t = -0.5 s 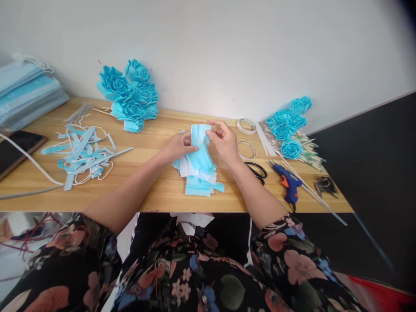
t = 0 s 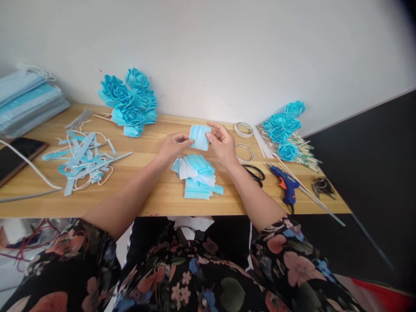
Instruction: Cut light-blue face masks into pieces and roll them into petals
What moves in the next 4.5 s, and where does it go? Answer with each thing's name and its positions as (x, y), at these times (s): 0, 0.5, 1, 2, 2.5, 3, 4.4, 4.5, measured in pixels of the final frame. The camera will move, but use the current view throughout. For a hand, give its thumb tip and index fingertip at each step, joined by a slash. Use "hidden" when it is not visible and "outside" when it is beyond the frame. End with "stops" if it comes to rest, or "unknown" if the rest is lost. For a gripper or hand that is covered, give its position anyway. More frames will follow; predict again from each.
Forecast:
light-blue and white mask piece: (200, 137) (200, 137) (200, 142) (190, 139) stops
left hand: (197, 140)/(193, 142) (193, 135)/(195, 129) (191, 130)/(196, 133) (190, 130)/(189, 134) (194, 141)/(191, 128) stops
right hand: (207, 133)/(207, 124) (209, 132)/(209, 115) (205, 136)/(205, 138) (202, 142)/(199, 138) (199, 143)/(199, 142) (200, 141)/(202, 141) (200, 142)/(201, 138) (200, 143)/(200, 136)

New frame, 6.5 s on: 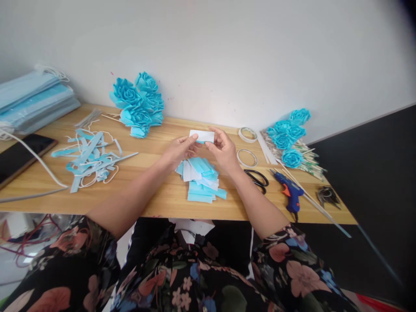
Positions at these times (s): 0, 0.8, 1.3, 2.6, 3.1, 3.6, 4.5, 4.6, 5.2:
right hand: (206, 143)/(208, 128) (204, 145)/(205, 129) (203, 146)/(205, 130) (207, 141)/(207, 136) (202, 147)/(203, 130) (203, 146)/(204, 129) (203, 147)/(199, 147) stops

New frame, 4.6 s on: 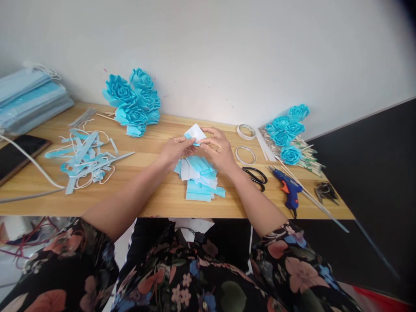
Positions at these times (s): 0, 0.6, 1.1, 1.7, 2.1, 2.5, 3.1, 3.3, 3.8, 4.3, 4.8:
light-blue and white mask piece: (196, 134) (196, 136) (195, 136) (196, 135) (196, 134) (199, 136) (201, 137) (200, 139) (202, 141) (202, 145) (197, 146)
right hand: (200, 144)/(197, 145) (199, 145)/(198, 146) (196, 151)/(194, 136) (198, 147)/(196, 148) (202, 141)/(203, 142) (203, 141)/(204, 133) (199, 146)/(198, 139) (202, 141)/(199, 139) (201, 143)/(200, 141) (204, 140)/(203, 137) (205, 145)/(200, 144)

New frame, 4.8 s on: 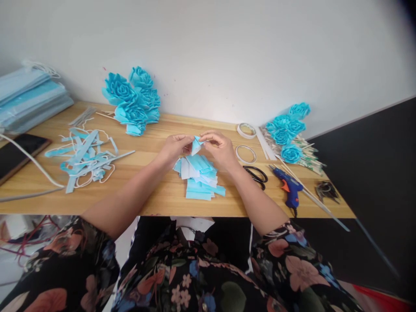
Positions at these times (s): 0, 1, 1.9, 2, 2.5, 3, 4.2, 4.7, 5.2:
light-blue and white mask piece: (197, 145) (198, 144) (203, 139) stops
right hand: (205, 144)/(200, 143) (207, 136)/(199, 138) (203, 140)/(208, 147) stops

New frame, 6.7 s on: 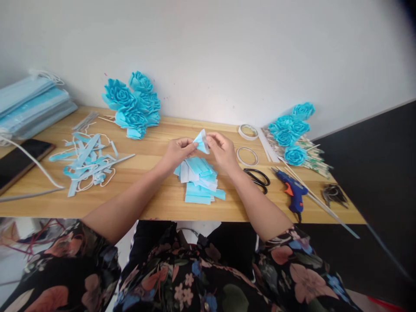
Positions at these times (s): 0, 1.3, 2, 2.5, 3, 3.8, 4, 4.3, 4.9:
right hand: (206, 137)/(205, 142) (202, 144)/(203, 145) (201, 143)/(198, 139) (205, 139)/(208, 148) (205, 138)/(209, 147) (201, 142)/(202, 146) (199, 144)/(202, 147) (211, 135)/(207, 133) (200, 146)/(197, 145)

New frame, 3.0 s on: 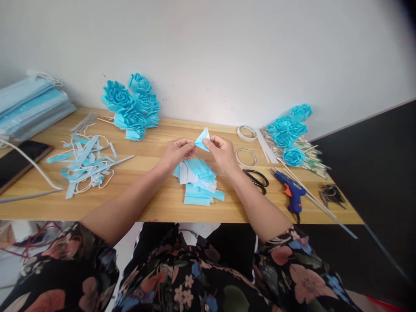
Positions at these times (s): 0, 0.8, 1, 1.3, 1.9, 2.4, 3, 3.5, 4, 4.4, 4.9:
light-blue and white mask piece: (203, 140) (200, 144) (201, 145) (199, 143) (195, 137) (196, 140) (194, 137) (195, 139) (195, 138) (196, 140) (198, 141)
right hand: (204, 140)/(208, 148) (200, 143)/(201, 147) (198, 146)/(201, 149) (210, 137)/(206, 134) (199, 148)/(196, 147) (198, 147)/(200, 139) (198, 149)/(198, 135) (198, 150)/(194, 142) (198, 147)/(196, 148) (198, 146)/(201, 148) (198, 147)/(198, 142)

